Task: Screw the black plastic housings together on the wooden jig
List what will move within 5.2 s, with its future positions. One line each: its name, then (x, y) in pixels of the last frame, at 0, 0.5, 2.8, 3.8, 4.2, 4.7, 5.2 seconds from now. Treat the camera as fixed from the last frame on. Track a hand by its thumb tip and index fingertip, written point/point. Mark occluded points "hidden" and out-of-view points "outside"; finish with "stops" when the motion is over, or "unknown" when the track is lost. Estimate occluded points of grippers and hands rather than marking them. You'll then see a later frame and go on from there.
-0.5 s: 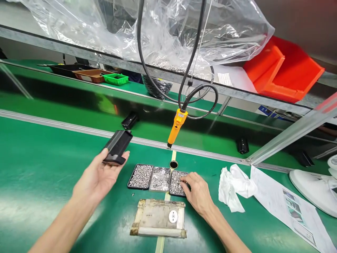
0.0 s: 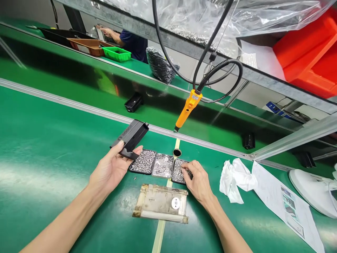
black plastic housing: (130, 138) (129, 137) (146, 146) (211, 181) (206, 183) (199, 189) (188, 172)
left hand: (124, 143)/(129, 137) (122, 143)/(128, 137) (137, 151)/(141, 143) (177, 174)/(178, 158) (180, 176)/(182, 162) (197, 179)/(191, 157) (185, 155)/(181, 147)

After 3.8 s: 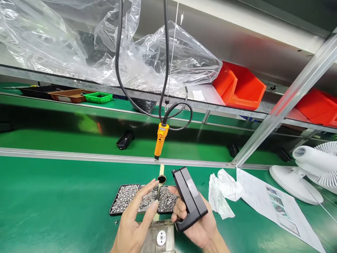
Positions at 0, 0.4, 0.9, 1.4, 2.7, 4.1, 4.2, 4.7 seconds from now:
black plastic housing: (190, 198) (188, 201) (181, 210) (168, 195) (162, 234) stops
left hand: (155, 199)/(157, 183) (158, 201)/(161, 186) (175, 200)/(169, 179) (160, 178)/(159, 172) (145, 250)/(153, 215) (145, 198)/(148, 199) (149, 196)/(150, 197) (148, 193)/(148, 196)
right hand: (192, 187)/(173, 189) (190, 187)/(170, 192) (187, 191)/(170, 214) (195, 186)/(171, 188) (176, 249)/(169, 213) (190, 230)/(179, 204) (189, 226)/(179, 204) (186, 218)/(178, 201)

